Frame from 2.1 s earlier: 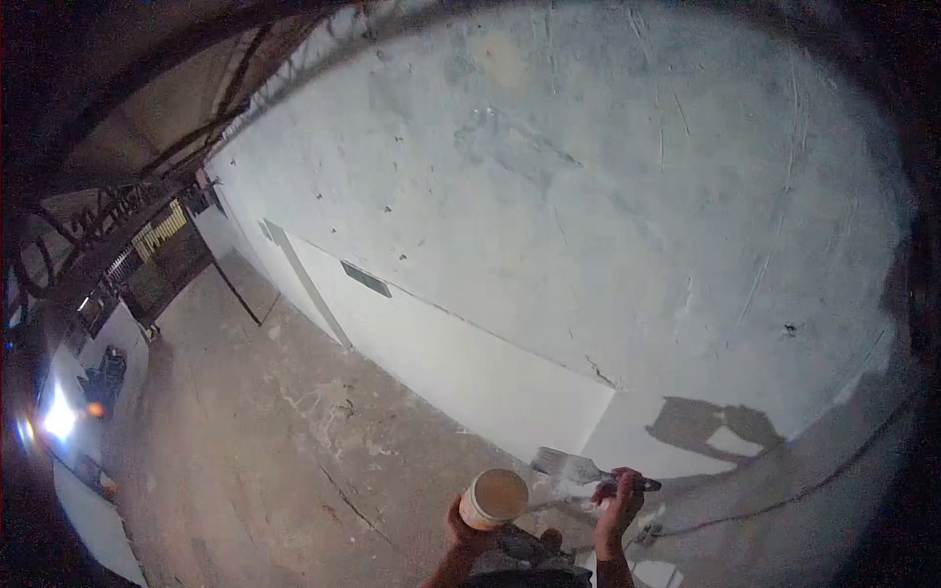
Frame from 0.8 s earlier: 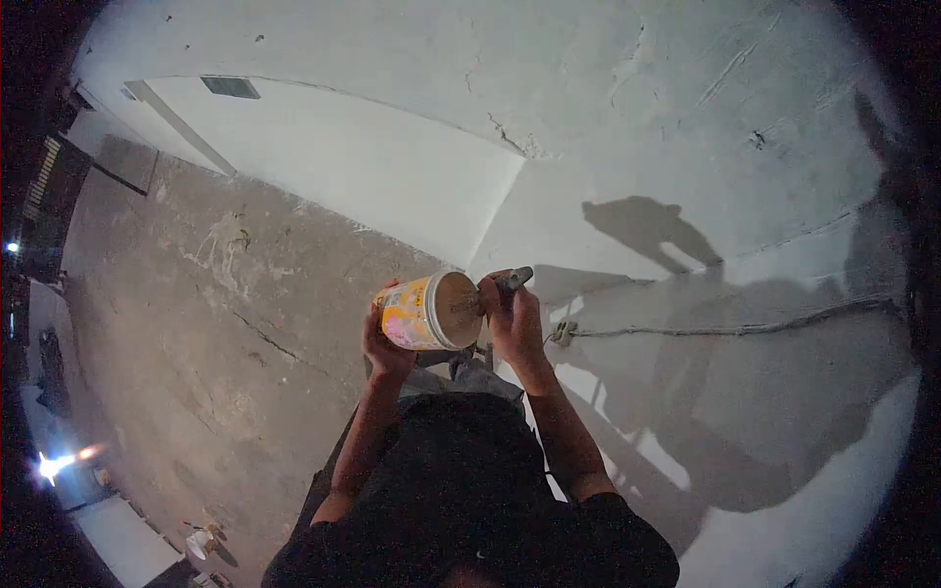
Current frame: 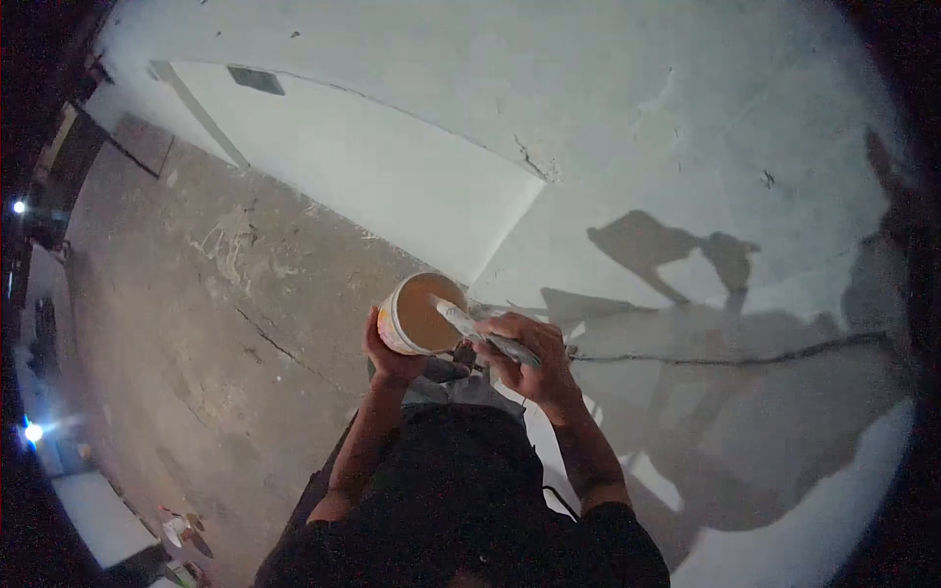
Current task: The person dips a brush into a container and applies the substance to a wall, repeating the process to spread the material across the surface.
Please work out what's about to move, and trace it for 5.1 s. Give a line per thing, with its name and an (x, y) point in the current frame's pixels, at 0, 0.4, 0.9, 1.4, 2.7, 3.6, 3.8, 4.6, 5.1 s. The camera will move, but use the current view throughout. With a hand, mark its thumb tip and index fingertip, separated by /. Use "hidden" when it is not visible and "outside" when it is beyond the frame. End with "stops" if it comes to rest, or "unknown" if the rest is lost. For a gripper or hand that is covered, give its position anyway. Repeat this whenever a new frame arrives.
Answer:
small paint tub with orange label: (422, 315) (417, 318) (414, 315) (423, 317) (443, 320) (449, 323) (452, 324) (447, 325) (441, 327)
paintbrush with dark handle: (479, 329) (474, 333) (489, 344) (496, 346) (508, 328) (513, 341) (519, 336) (504, 341) (501, 336)
left hand: (366, 310)/(410, 290) (365, 310)/(406, 289) (376, 317)/(406, 294) (375, 310)/(417, 293) (402, 317)/(421, 302) (403, 309)/(433, 303) (401, 305)/(433, 299) (398, 309)/(433, 300) (400, 315)/(436, 298)
right hand: (479, 341)/(483, 325) (493, 356)/(503, 341) (537, 410)/(559, 365) (519, 388)/(541, 356) (513, 333)/(514, 327) (534, 326)/(531, 329) (532, 323)/(529, 327) (519, 330)/(516, 329) (520, 323)/(516, 329)

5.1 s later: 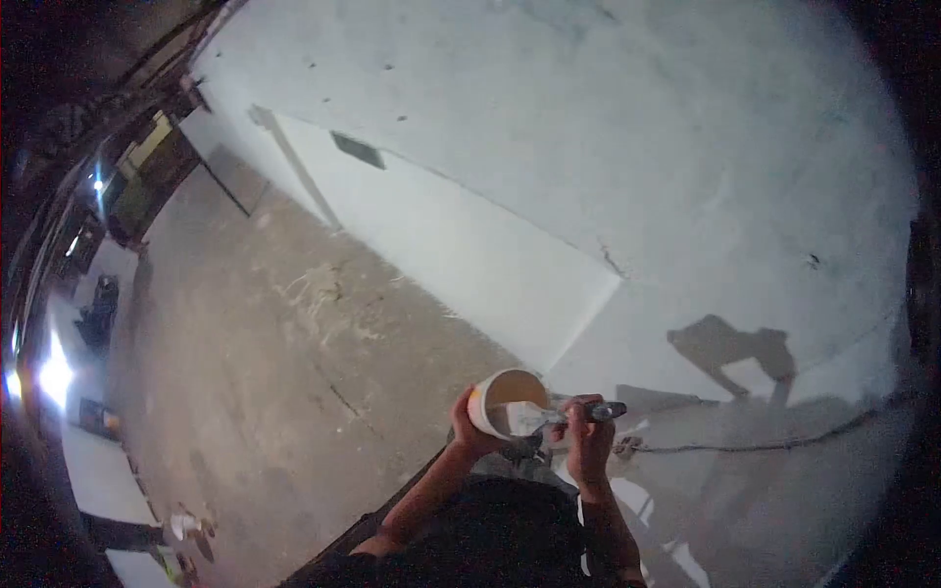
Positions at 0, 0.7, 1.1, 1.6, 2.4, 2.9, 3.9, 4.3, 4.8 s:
small paint tub with orange label: (507, 406) (484, 400) (491, 397) (487, 396) (500, 404) (483, 400) stops
paintbrush with dark handle: (559, 416) (532, 413) (527, 403) (525, 407) outside outside (654, 63) (486, 11) (523, 30)
left hand: (472, 390)/(507, 380) (444, 394)/(485, 378) (448, 387)/(486, 377) (447, 385)/(482, 372) (461, 392)/(505, 380) (438, 385)/(487, 372) (436, 383)/(479, 369) (436, 389)/(474, 372) (439, 384)/(483, 369)
right hand: (577, 406)/(573, 411) (541, 412)/(540, 404) (528, 424)/(525, 406) (529, 425)/(527, 411) outside outside (654, 85)/(662, 75) (481, 23)/(485, 9) (518, 47)/(523, 32)

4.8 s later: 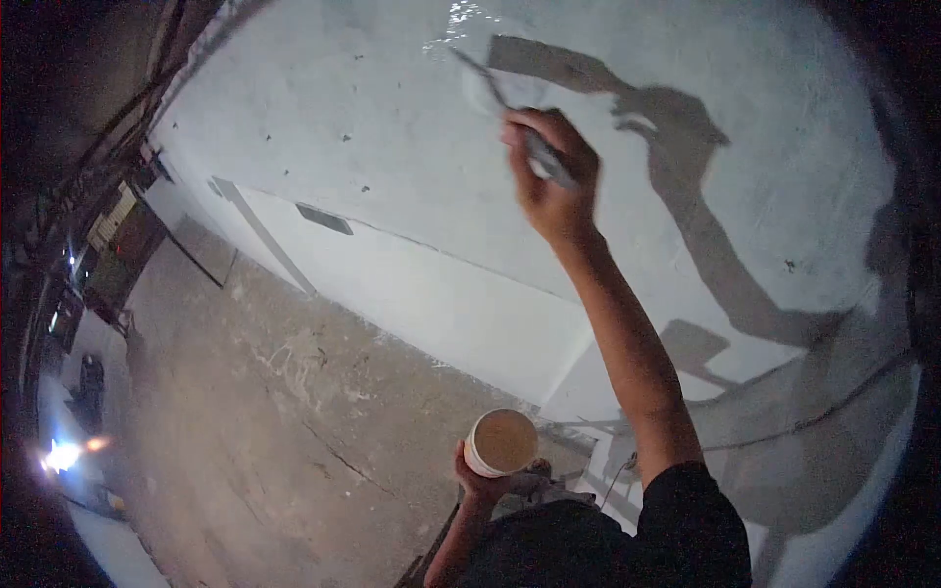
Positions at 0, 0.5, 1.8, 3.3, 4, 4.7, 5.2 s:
small paint tub with orange label: (500, 444) (501, 442) (471, 440) stops
paintbrush with dark handle: (509, 115) (529, 105) (563, 133) (630, 175) (656, 176) (533, 69) (637, 92)
left hand: (460, 443)/(497, 421) (459, 441)/(497, 419) (440, 450)/(463, 424) (446, 445)/(456, 420) (488, 448)/(460, 421) (460, 442)/(462, 417) (466, 452)/(463, 423)
right hand: (505, 132)/(510, 117) (528, 119)/(526, 107) (567, 153)/(565, 143) (632, 193)/(637, 179) (655, 188)/(659, 177) (535, 88)/(540, 77) (631, 104)/(634, 89)

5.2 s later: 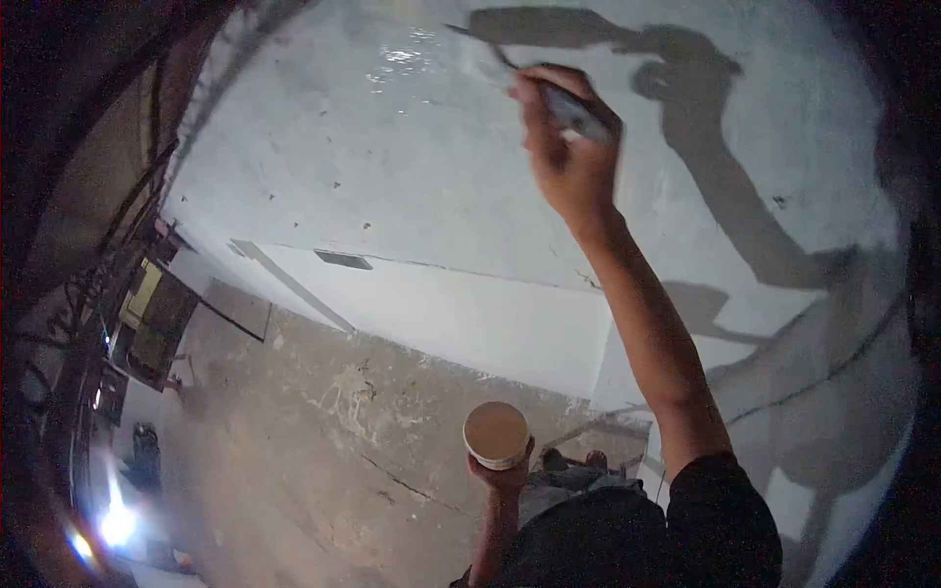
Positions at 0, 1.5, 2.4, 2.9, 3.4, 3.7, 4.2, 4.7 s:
small paint tub with orange label: (496, 435) (506, 443) (498, 442) (495, 443) (488, 440) (488, 442) (482, 442) (475, 443)
paintbrush with dark handle: (526, 82) (594, 416) (522, 422) (511, 424) (502, 432) (499, 425) (489, 422) (483, 422)
left hand: (490, 450)/(489, 424) (522, 457)/(491, 437) (458, 451)/(488, 424) (453, 449)/(483, 423) (447, 449)/(471, 423) (446, 451)/(470, 425) (443, 447)/(466, 422) (435, 452)/(456, 425)
right hand: (524, 96)/(522, 81) (632, 399)/(625, 401) (513, 424)/(518, 418) (507, 424)/(514, 419) (506, 436)/(506, 425) (503, 423)/(499, 415) (494, 422)/(491, 412) (491, 421)/(491, 417)

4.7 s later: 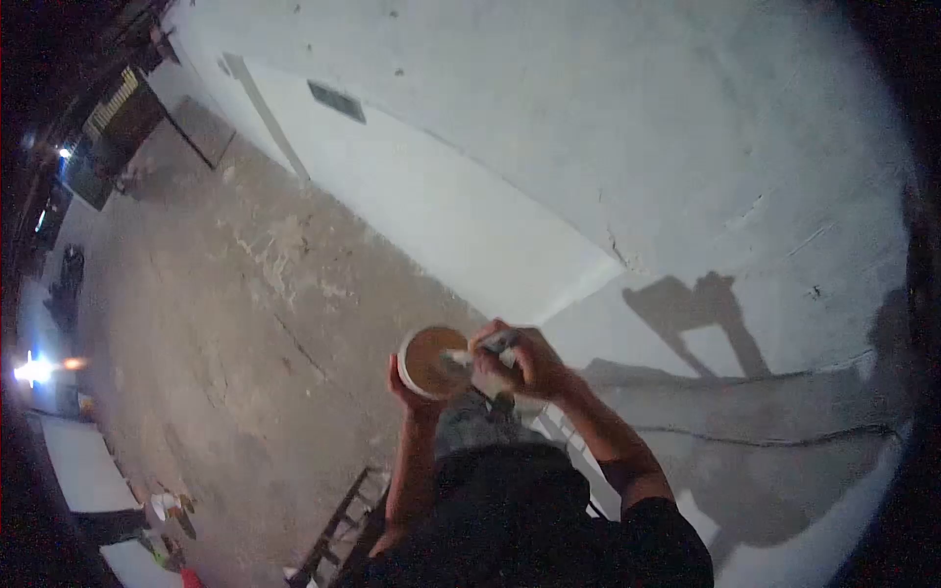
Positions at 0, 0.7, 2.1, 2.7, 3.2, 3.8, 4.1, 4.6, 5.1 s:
small paint tub with orange label: (435, 363) (400, 360) (391, 346) (393, 344) (412, 348) (406, 347) (398, 348) (390, 345) (390, 350)
paintbrush with dark handle: (473, 353) (442, 344) hidden hidden hidden hidden hidden hidden hidden
left hand: (387, 359)/(420, 335) (370, 367)/(386, 342) (363, 363)/(376, 337) (386, 370)/(382, 340) (447, 359)/(395, 340) (434, 368)/(377, 351) (417, 366)/(366, 359) (414, 366)/(373, 350) (395, 369)/(373, 350)
right hand: (484, 356)/(484, 350) (447, 345)/(446, 341) unknown

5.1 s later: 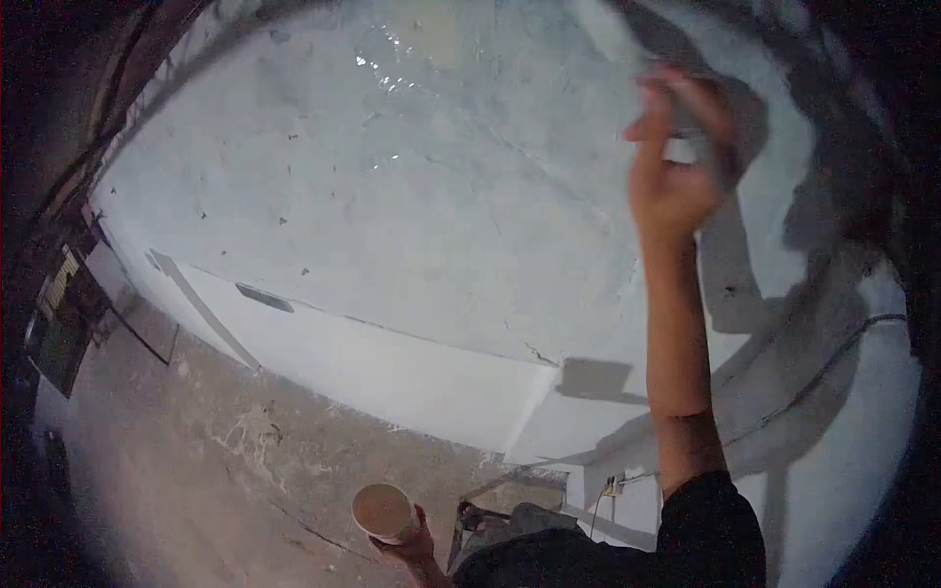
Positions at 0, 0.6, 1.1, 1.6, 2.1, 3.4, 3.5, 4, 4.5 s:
paintbrush with dark handle: (656, 76) (698, 61) (489, 73) (525, 81) (565, 40) (531, 85) (481, 170) (554, 98) (726, 56)
left hand: (395, 528)/(371, 518) (376, 529)/(362, 522) (368, 534)/(366, 516) (364, 535)/(361, 517) (371, 536)/(369, 515) (357, 537)/(357, 518) (359, 537)/(359, 517) (362, 537)/(361, 516) (373, 537)/(370, 513)
right hand: (636, 92)/(640, 77) (684, 72)/(678, 53) (489, 87)/(475, 78) (533, 129)/(502, 110) (550, 40)/(547, 18) (558, 133)/(530, 107) (505, 196)/(477, 186) (580, 149)/(556, 129) (724, 69)/(718, 45)

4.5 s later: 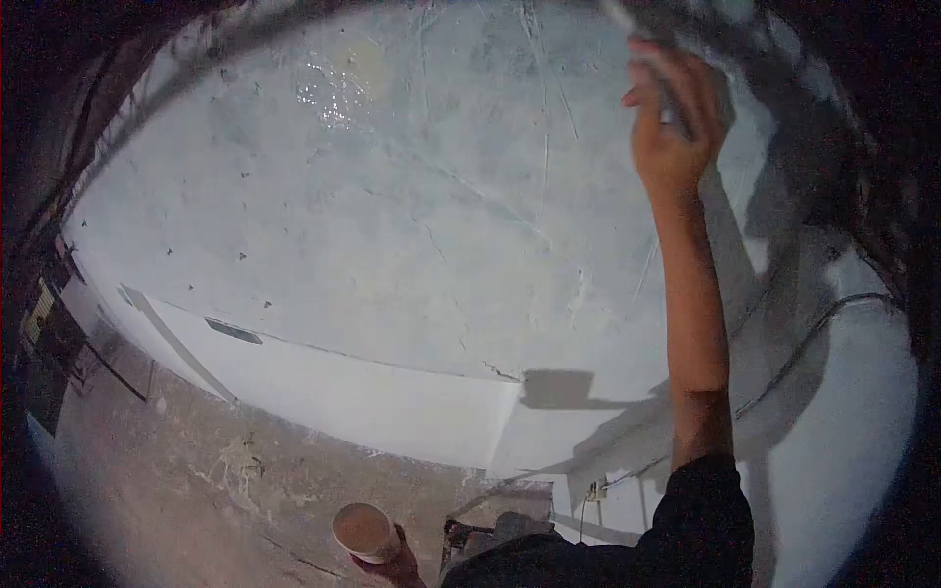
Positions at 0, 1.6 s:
paintbrush with dark handle: (647, 59) (704, 73)
right hand: (646, 73)/(636, 49) (691, 98)/(682, 74)

